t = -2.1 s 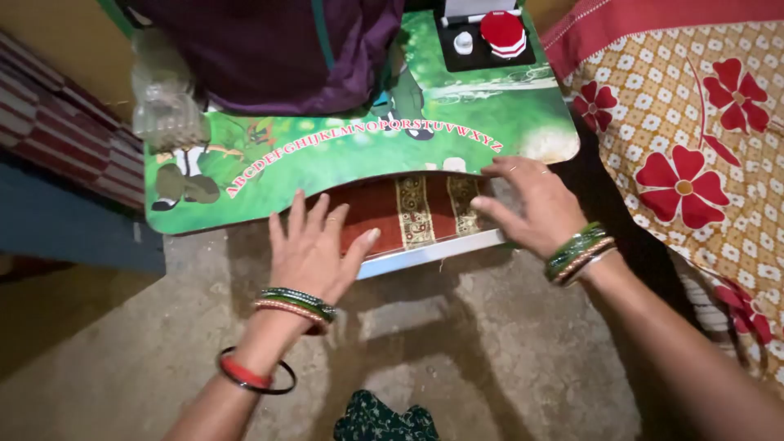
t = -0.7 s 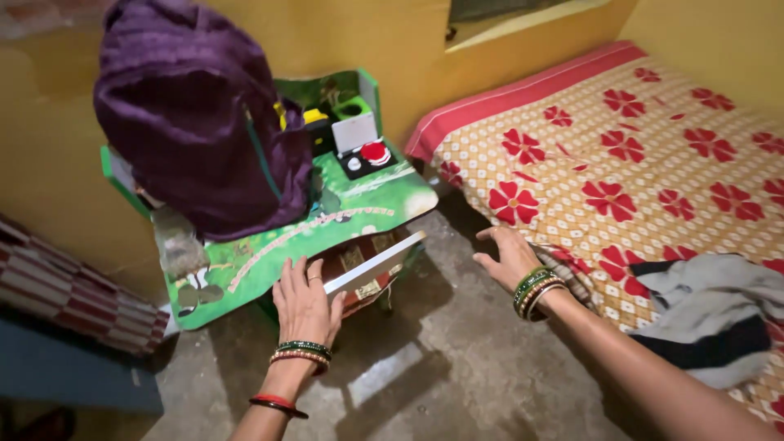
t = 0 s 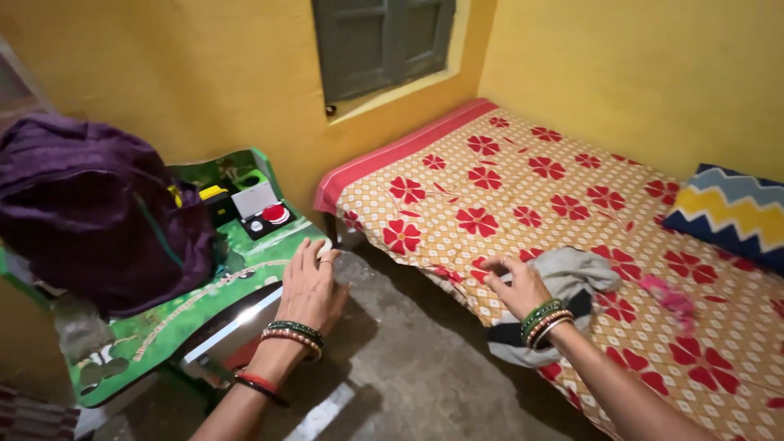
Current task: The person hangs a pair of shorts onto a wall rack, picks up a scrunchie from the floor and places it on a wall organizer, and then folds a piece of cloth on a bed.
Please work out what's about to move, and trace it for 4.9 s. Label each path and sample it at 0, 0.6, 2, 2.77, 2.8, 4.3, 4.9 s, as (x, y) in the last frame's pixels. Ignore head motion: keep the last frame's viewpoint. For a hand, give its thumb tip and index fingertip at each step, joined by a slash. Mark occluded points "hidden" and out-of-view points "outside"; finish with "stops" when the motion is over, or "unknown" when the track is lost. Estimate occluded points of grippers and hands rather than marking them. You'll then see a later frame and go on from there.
grey shorts with black side stripes: (557, 300) (557, 300) (557, 300) (557, 300) (557, 300) (542, 309) (562, 290)
left hand: (345, 287)/(335, 251) (392, 263)/(389, 224) (542, 215)/(543, 188) (542, 267)/(535, 244) (542, 272)/(534, 249) (530, 321)/(536, 318) (542, 289)/(547, 280)
right hand: (486, 277)/(485, 267) (531, 271)/(528, 261) (650, 235)/(640, 230) (612, 272)/(609, 269) (610, 276)/(606, 273) (573, 342)/(563, 318) (577, 291)/(579, 289)

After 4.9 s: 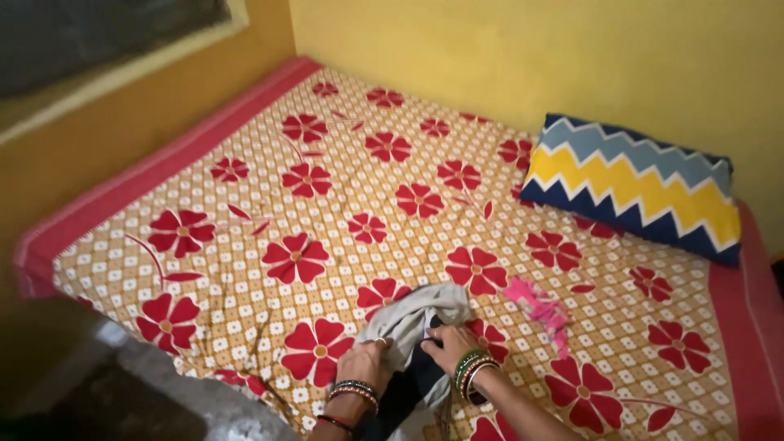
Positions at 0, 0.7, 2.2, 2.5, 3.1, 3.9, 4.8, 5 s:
grey shorts with black side stripes: (410, 349) (393, 316) (152, 388) (171, 424) (297, 417) (342, 393) outside outside
left hand: (381, 362)/(389, 342) (366, 306)/(353, 256) (39, 216)/(73, 200) (62, 208)/(103, 190) (77, 229)/(102, 308) (246, 232)/(271, 257) outside/(117, 86) outside/(56, 170)
right hand: (428, 348)/(434, 336) (407, 214)/(408, 194) (135, 270)/(142, 214) (123, 281)/(155, 213) (235, 117)/(280, 160) outside/(375, 28) (87, 293)/(140, 95) (91, 214)/(69, 107)

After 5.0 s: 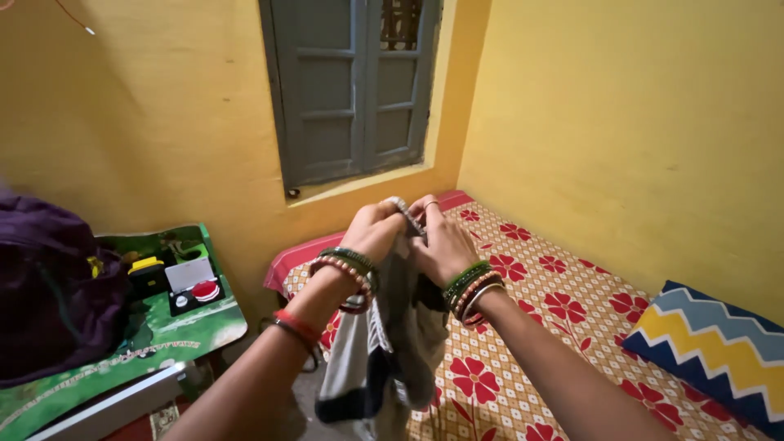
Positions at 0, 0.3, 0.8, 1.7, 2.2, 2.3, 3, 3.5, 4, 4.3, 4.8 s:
grey shorts with black side stripes: (392, 328) (353, 317) (312, 318) (315, 334) (325, 341) (327, 335) (319, 323) (304, 310) (323, 323) stops
left hand: (402, 218)/(411, 223) (326, 299)/(344, 265) (198, 273)/(206, 255) (198, 300)/(219, 283) (218, 282)/(224, 260) (224, 279)/(222, 257) (219, 280)/(217, 243) (172, 241)/(171, 233) (239, 209)/(228, 224) (308, 209)/(294, 210) (308, 226)/(317, 207)
right hand: (414, 235)/(418, 210) (382, 199)/(379, 195) (424, 188)/(412, 170) (433, 238)/(420, 230) (445, 222)/(434, 220) (445, 217)/(443, 210) (447, 220)/(441, 207) (465, 204)/(460, 190) (401, 186)/(418, 181) (335, 196)/(351, 187) (315, 203)/(338, 174)

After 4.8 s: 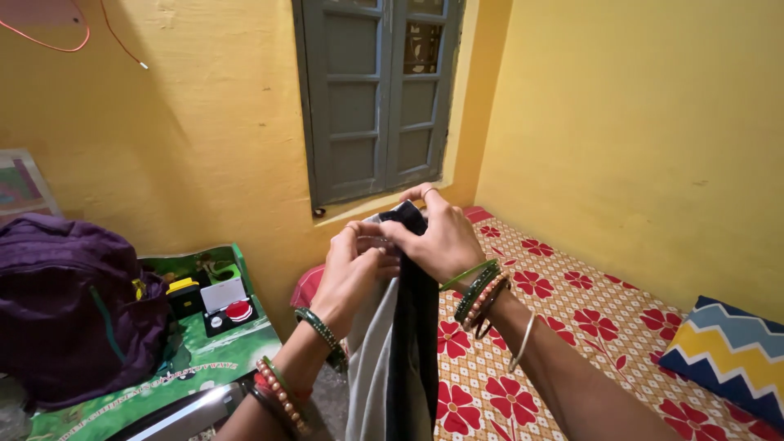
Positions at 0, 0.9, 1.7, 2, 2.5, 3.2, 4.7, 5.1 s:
grey shorts with black side stripes: (394, 343) (406, 336) (426, 343) (420, 363) (360, 372) (236, 418) (250, 412) (277, 394)
left hand: (378, 250)/(383, 231) (366, 304)/(343, 256) (384, 282)/(378, 240) (445, 291)/(388, 254) (291, 266)/(279, 254) (116, 371)/(114, 327) (81, 377)/(101, 314) (113, 401)/(214, 352)
right hand: (390, 230)/(407, 201) (437, 234)/(430, 209) (460, 243)/(459, 222) (422, 249)/(426, 230) (417, 233)/(403, 221) (357, 254)/(357, 243) (352, 243)/(353, 240) (355, 228)/(358, 225)

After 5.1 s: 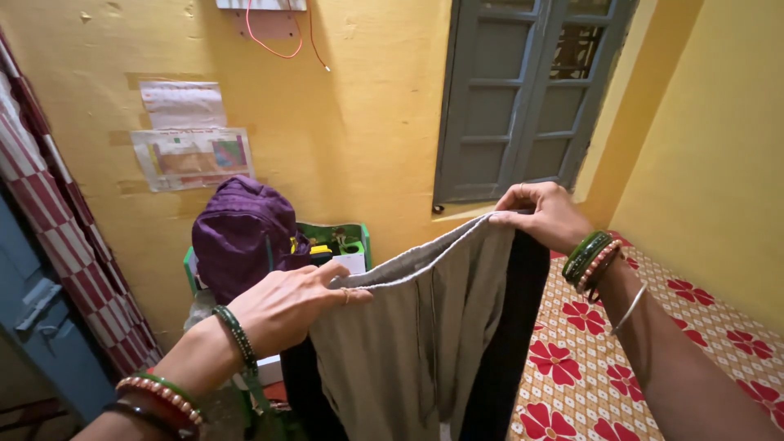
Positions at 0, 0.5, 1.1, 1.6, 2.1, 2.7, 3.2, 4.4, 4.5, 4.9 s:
grey shorts with black side stripes: (410, 343) (413, 327) (407, 339) (398, 338) (401, 353) (391, 355) (373, 360) outside outside (19, 401)
left hand: (306, 308)/(374, 292) (313, 275)/(325, 262) (330, 279)/(353, 266) (346, 276)/(359, 264) (391, 297)/(397, 284) (384, 295)/(369, 292) (329, 309)/(316, 300) outside outside outside
right hand: (495, 219)/(498, 217) (506, 222)/(507, 215) (483, 276)/(443, 273) (462, 295)/(416, 272) (404, 282)/(399, 261) (389, 264)/(389, 245) (355, 264)/(350, 247) (151, 299)/(163, 271) (127, 300)/(138, 262) (58, 269)/(53, 241)

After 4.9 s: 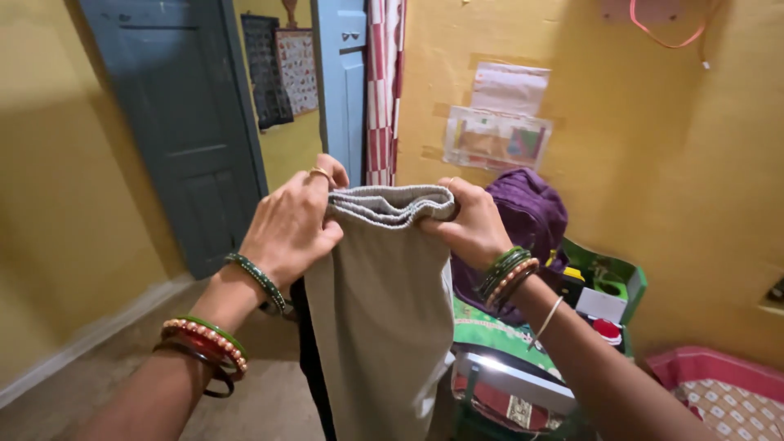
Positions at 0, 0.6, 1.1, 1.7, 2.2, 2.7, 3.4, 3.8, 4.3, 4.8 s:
grey shorts with black side stripes: (380, 318) (311, 252) (277, 207) (266, 166) (238, 145) (248, 131) (279, 109) (289, 95) (317, 88) (341, 80)
left hand: (333, 221)/(332, 183) (262, 182)/(276, 155) (243, 149)/(259, 126) (236, 120)/(248, 103) (217, 102)/(229, 80) (234, 100)/(242, 88) (265, 80)/(271, 71) (280, 72)/(286, 63) (311, 70)/(317, 62) (334, 63)/(339, 56)
right hand: (425, 222)/(429, 196) (341, 181)/(343, 164) (312, 149)/(314, 136) (293, 121)/(294, 109) (272, 108)/(275, 95) (276, 100)/(271, 76) (298, 82)/(303, 73) (309, 71)/(314, 63) (333, 66)/(337, 59) (357, 62)/(362, 54)

